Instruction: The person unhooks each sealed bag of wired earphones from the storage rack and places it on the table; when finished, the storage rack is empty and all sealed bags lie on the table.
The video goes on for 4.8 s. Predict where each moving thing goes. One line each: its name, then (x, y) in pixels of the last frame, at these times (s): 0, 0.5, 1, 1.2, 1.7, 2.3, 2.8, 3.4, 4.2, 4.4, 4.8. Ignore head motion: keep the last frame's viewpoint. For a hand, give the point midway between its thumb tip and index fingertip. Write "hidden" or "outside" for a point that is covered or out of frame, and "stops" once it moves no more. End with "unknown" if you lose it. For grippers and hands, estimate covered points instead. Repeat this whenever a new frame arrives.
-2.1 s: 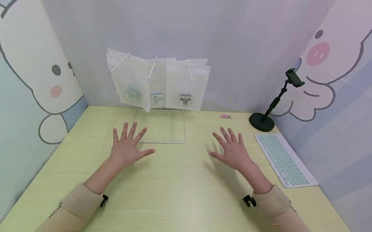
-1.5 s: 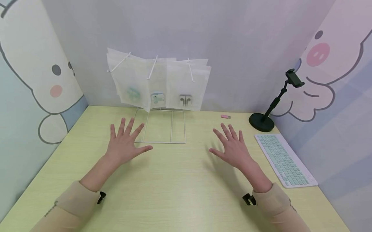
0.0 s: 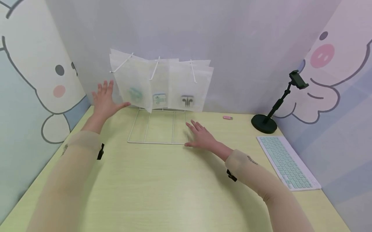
white bag with blue earphones: (133, 82) (133, 82) (133, 83) (133, 83) (132, 83) (130, 86) (126, 89) (122, 95) (110, 105) (105, 106) (100, 110)

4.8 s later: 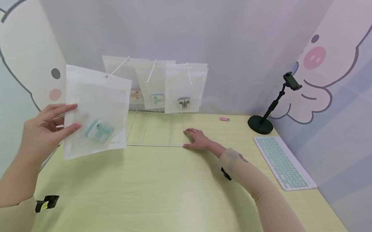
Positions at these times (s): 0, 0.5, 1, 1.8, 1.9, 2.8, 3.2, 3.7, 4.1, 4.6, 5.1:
white bag with blue earphones: (96, 113) (101, 115) (104, 115) (94, 123) (90, 127) (86, 147) (83, 162) (78, 170) (75, 170) (75, 169) (97, 162)
left hand: (73, 116) (73, 121) (74, 117) (65, 124) (63, 127) (67, 141) (67, 154) (66, 165) (63, 165) (58, 161) (77, 126)

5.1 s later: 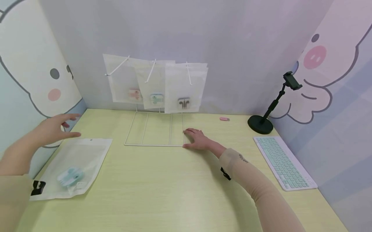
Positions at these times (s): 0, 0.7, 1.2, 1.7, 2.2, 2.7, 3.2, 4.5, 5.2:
white bag with pink earphones: (124, 80) (124, 80) (124, 80) (124, 83) (123, 83) (120, 86) (116, 87) (106, 97) (102, 106)
left hand: (77, 126) (95, 85) (107, 77) (113, 82) (113, 86) (104, 82) (98, 79) (89, 88) (83, 96)

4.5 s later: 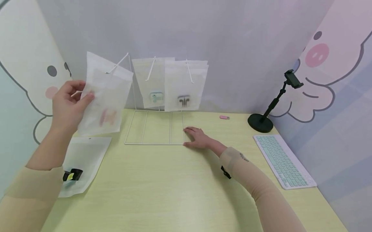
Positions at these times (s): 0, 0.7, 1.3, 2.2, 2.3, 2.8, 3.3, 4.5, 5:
white bag with blue earphones: (83, 162) (83, 162) (83, 162) (83, 162) (83, 162) (83, 162) (83, 162) (83, 162) (68, 159)
white bag with pink earphones: (105, 97) (101, 106) (96, 109) (106, 143) (106, 147) (111, 162) (113, 167) (119, 176) (119, 178)
left hand: (87, 88) (81, 96) (73, 102) (88, 130) (89, 135) (96, 146) (103, 155) (104, 179) (99, 173)

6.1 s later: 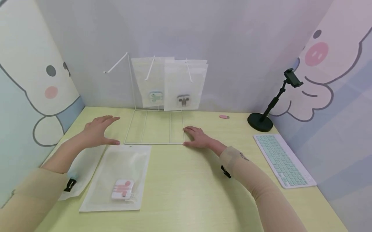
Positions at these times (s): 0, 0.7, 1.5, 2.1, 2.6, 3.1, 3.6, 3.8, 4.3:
left hand: (117, 132) (127, 132) (125, 135) stops

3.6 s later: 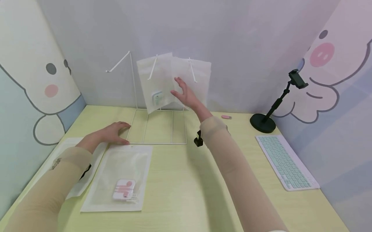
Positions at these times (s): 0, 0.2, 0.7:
right hand: (172, 83) (174, 80) (174, 74)

